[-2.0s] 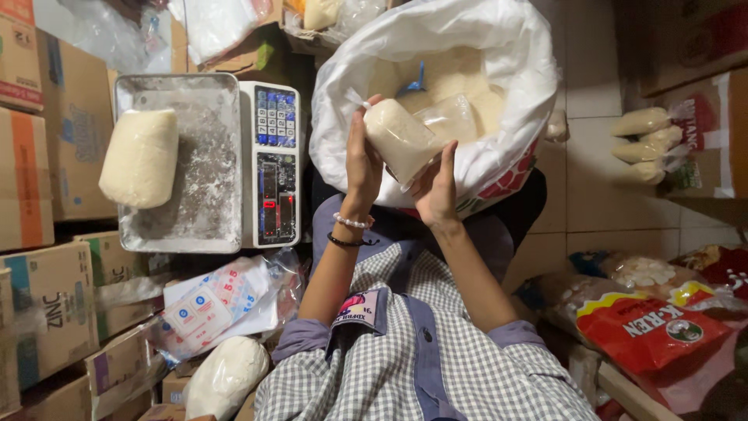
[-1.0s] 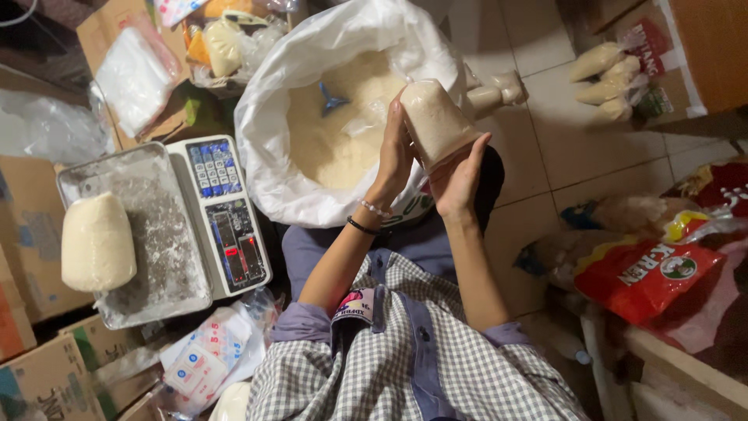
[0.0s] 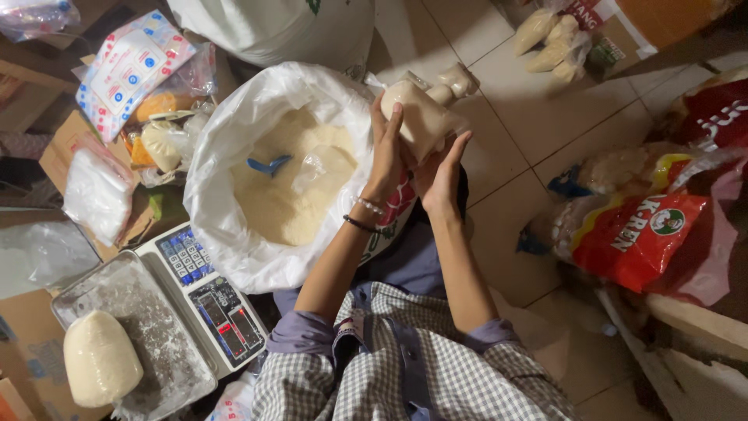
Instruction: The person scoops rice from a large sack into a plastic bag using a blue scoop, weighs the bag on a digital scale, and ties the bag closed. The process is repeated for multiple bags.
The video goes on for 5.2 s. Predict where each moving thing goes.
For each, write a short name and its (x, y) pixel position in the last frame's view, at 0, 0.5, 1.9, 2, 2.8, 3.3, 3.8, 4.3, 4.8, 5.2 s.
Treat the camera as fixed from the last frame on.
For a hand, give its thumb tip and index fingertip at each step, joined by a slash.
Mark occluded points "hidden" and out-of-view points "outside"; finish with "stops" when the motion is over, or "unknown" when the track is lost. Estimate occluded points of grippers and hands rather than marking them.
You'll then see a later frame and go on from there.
small tied bag of rice: (420, 118) (414, 85) (414, 85) (414, 85) hidden hidden hidden hidden hidden hidden
left hand: (397, 107)/(384, 91) (404, 96)/(411, 84) (371, 136)/(387, 122) (368, 137)/(384, 123) (340, 159)/(352, 141) (335, 172)/(341, 152) (332, 178)/(331, 159) (315, 187)/(308, 169) (318, 214)/(275, 193) (310, 234)/(275, 211)
right hand: (474, 132)/(435, 111) (483, 124)/(443, 93) (440, 140)/(397, 122) (438, 140)/(394, 125) (410, 143)/(368, 138) (376, 154)/(351, 148) (362, 153)/(342, 168) (325, 182)/(311, 169) (307, 186)/(287, 185) (287, 198)/(265, 211)

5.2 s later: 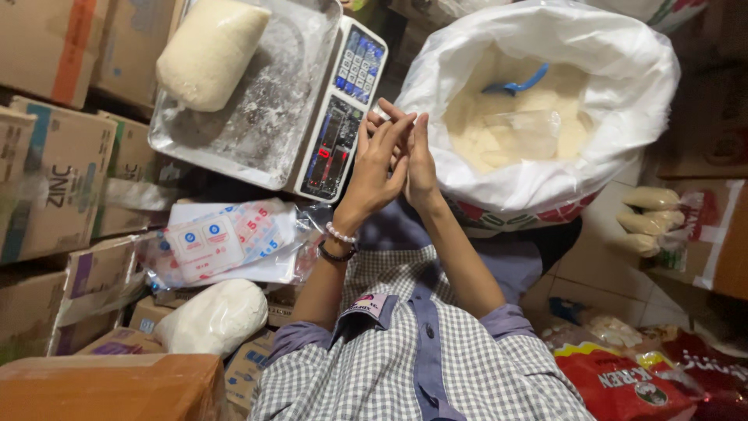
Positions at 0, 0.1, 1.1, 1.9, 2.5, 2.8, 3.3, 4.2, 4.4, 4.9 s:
empty clear plastic bag: hidden hidden hidden (303, 220) (313, 190) (339, 162) (384, 123) (382, 113) (389, 134) (403, 138)
left hand: (405, 160)/(412, 115) (396, 166)/(400, 120) (277, 173)/(276, 169) (301, 185)/(293, 193) (320, 167)/(318, 165) (340, 130)/(335, 126) (408, 129)/(383, 124) (363, 116)/(363, 109) (373, 119)/(386, 118) (368, 114)/(394, 115)
right hand: (427, 117)/(383, 105) (413, 117)/(366, 107) (328, 223)/(314, 214) (320, 227)/(322, 220) (337, 169)/(336, 160) (367, 165)/(363, 159) (374, 137)/(402, 138) (409, 114)/(412, 114) (404, 122)/(402, 135) (429, 105)/(428, 129)

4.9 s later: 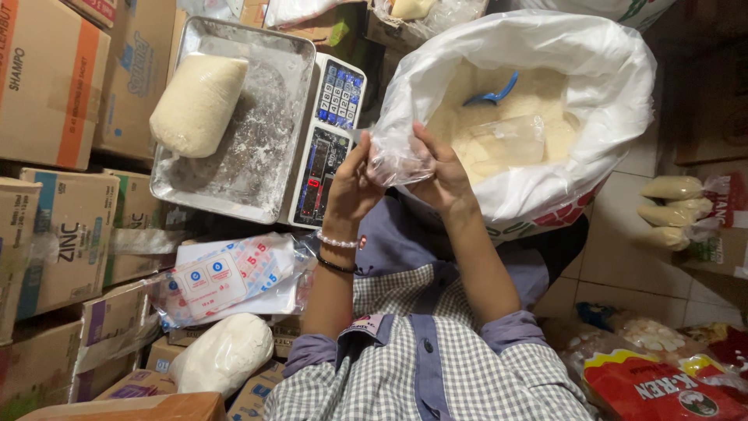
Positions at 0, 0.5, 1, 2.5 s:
empty clear plastic bag: (397, 158) (402, 174) (389, 136) (462, 131)
left hand: (361, 138)/(386, 137) (385, 139)/(396, 151) (362, 118)/(379, 131) (439, 140)/(460, 115)
right hand: (418, 123)/(419, 146) (432, 150)/(403, 157) (402, 150)/(400, 139) (448, 145)/(458, 125)

